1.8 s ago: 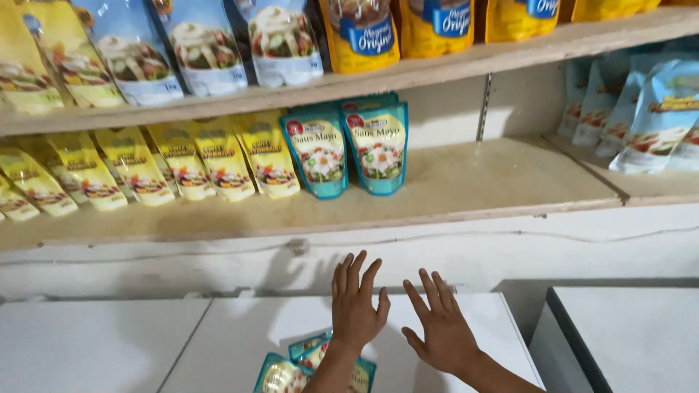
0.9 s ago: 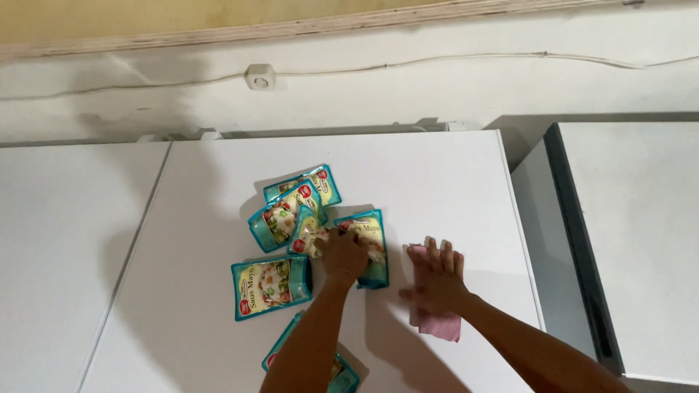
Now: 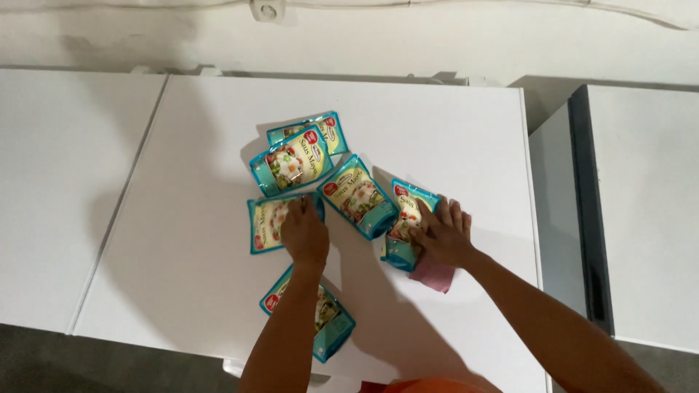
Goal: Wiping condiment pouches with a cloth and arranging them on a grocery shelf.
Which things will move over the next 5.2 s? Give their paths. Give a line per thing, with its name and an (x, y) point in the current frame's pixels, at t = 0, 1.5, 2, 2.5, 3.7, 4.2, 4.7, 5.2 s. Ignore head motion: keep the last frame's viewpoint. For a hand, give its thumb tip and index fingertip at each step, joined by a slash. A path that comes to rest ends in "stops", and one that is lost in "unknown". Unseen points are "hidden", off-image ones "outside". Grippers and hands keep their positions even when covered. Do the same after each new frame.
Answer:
teal Saus Mayo pouch: (310, 313) (334, 306) (377, 232) (463, 211) (450, 211) (450, 211) (450, 211) (469, 260)
teal Saus Mayo pouch: (292, 162) (292, 162) (292, 162) (307, 173) (409, 211) (412, 206) (405, 217) (417, 218)
teal Saus Mayo pouch: (312, 131) (312, 131) (312, 131) (333, 138) (426, 172) (439, 181) stops
teal Saus Mayo pouch: (407, 224) (428, 227) stops
teal Saus Mayo pouch: (282, 223) (395, 191) stops
pink cloth: (437, 260) (461, 247) (461, 247) (461, 247) (457, 277) (489, 254) (506, 275) (548, 328)
left hand: (310, 218)/(306, 202) (323, 263)/(322, 261) (376, 214)/(380, 210) (322, 181)/(293, 126) (413, 200)/(380, 175) (455, 242)/(454, 206) (426, 238)/(443, 223) (444, 264)/(431, 228)
right hand: (411, 233)/(419, 204) (403, 202)/(405, 180) (372, 249)/(372, 210) (489, 187)/(478, 192) (463, 240)/(469, 221) (440, 274)/(465, 236) (492, 244)/(474, 239) (494, 251)/(472, 252)

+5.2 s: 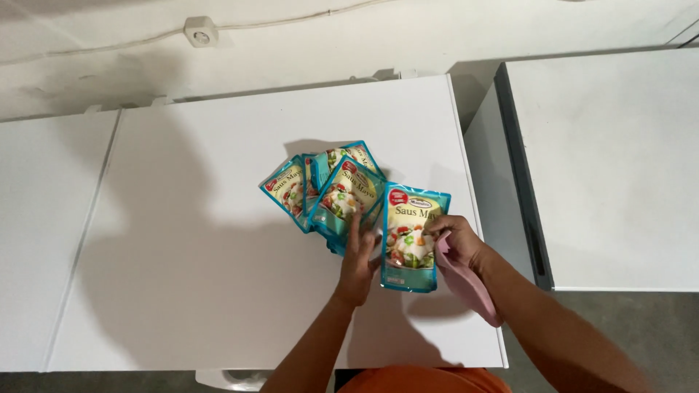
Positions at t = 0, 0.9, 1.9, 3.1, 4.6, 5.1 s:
teal Saus Mayo pouch: (413, 237) (350, 188) (372, 228) (388, 205) (405, 213) (383, 214)
pink cloth: (464, 278) (433, 250) (445, 231) stops
left hand: (376, 238)/(366, 209) (362, 202)/(364, 184) (365, 235)/(374, 211) (374, 203)/(377, 182) (389, 224)/(389, 212) (372, 210)/(367, 203)
right hand: (429, 224)/(413, 228) (393, 230)/(395, 210) (365, 217)/(365, 182) (428, 171)/(403, 190) (431, 194)/(422, 191) (412, 214)/(412, 208)

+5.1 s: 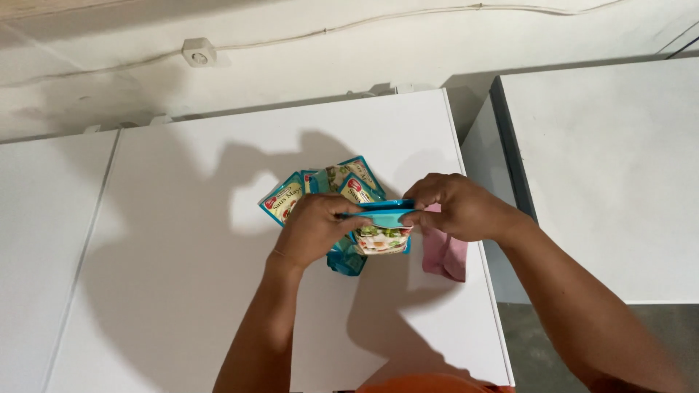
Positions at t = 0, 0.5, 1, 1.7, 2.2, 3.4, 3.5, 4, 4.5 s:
teal Saus Mayo pouch: (382, 227) (389, 233) (394, 235) (397, 232) (402, 225) (368, 203) (370, 208) (399, 210) (411, 212)
left hand: (371, 223)/(366, 216) (359, 202)/(351, 161) (378, 211)/(387, 211) (383, 194)/(385, 206) (375, 207)/(388, 220) (311, 182)/(339, 167) (316, 173)/(348, 163) (422, 179)/(419, 182) (454, 164)/(445, 161)
right hand: (411, 227)/(411, 221) (427, 217)/(426, 218) (414, 196)/(407, 172) (411, 189)/(399, 187) (424, 172)/(411, 187) (426, 190)/(411, 192) (417, 205)/(403, 208) (458, 182)/(432, 165) (411, 233)/(401, 210)

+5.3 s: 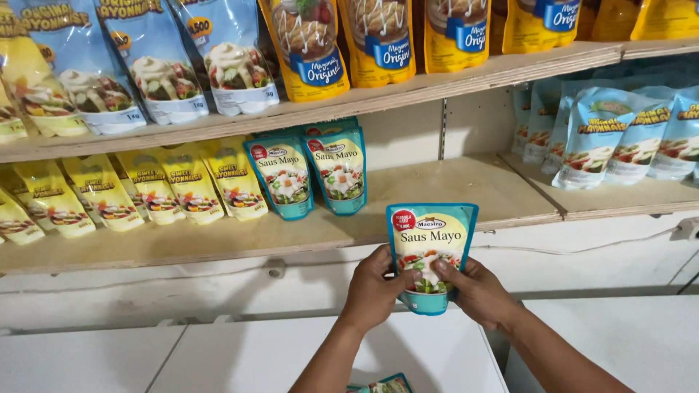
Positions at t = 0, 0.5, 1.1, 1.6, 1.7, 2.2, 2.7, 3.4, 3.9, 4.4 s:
teal Saus Mayo pouch: (429, 258) (410, 177) (410, 170) (415, 166) (415, 164) (401, 157) (394, 143) (379, 140) (379, 140) (385, 136)
left hand: (419, 275)/(413, 254) (403, 185)/(399, 175) (395, 199)/(374, 176) (408, 304)/(404, 285) (415, 321)/(411, 310) (409, 299)/(398, 272) (416, 246)/(393, 211) (414, 245)/(391, 211) stops
right hand: (439, 263)/(427, 260) (431, 182)/(418, 184) (408, 213)/(449, 163) (409, 211)/(425, 192) (409, 206)/(423, 189) (395, 192)/(411, 180) (385, 178)/(395, 170) (376, 166)/(388, 161) (376, 163)/(389, 158) (390, 193)/(417, 176)

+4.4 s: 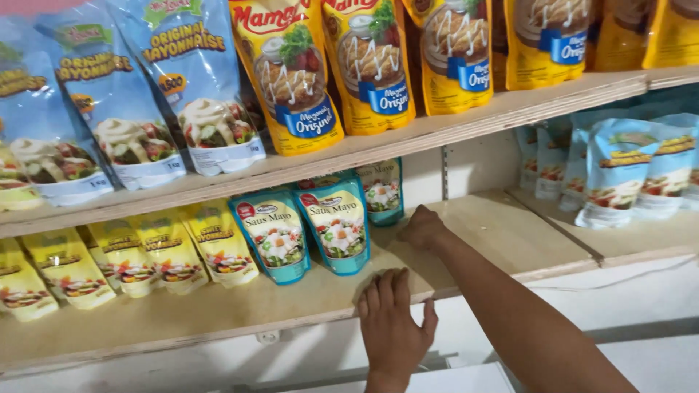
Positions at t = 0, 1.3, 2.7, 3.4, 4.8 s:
left hand: (430, 303)/(404, 271) outside outside outside outside
right hand: (397, 241)/(423, 220) outside outside outside outside

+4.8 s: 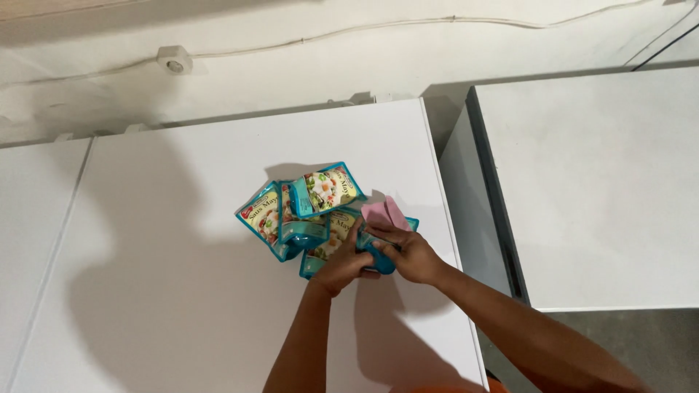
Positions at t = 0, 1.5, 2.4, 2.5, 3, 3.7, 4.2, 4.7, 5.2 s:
teal Saus Mayo pouch: (384, 245) (412, 205) (401, 213) (386, 220) (395, 239) (397, 84) outside outside outside
pink cloth: (384, 216) (420, 273) (420, 273) (420, 273) hidden hidden hidden hidden hidden
left hand: (374, 246)/(366, 216) (380, 235)/(388, 205) (381, 228)/(386, 210) (389, 234)/(392, 217) (390, 231)/(392, 227) (369, 100)/(357, 69) outside (341, 9)/outside (337, 6)/outside
right hand: (378, 249)/(368, 229) (441, 174)/(396, 175) (413, 186)/(411, 179) (397, 203)/(414, 182) (407, 229)/(389, 230) (395, 69)/(382, 64) outside outside outside

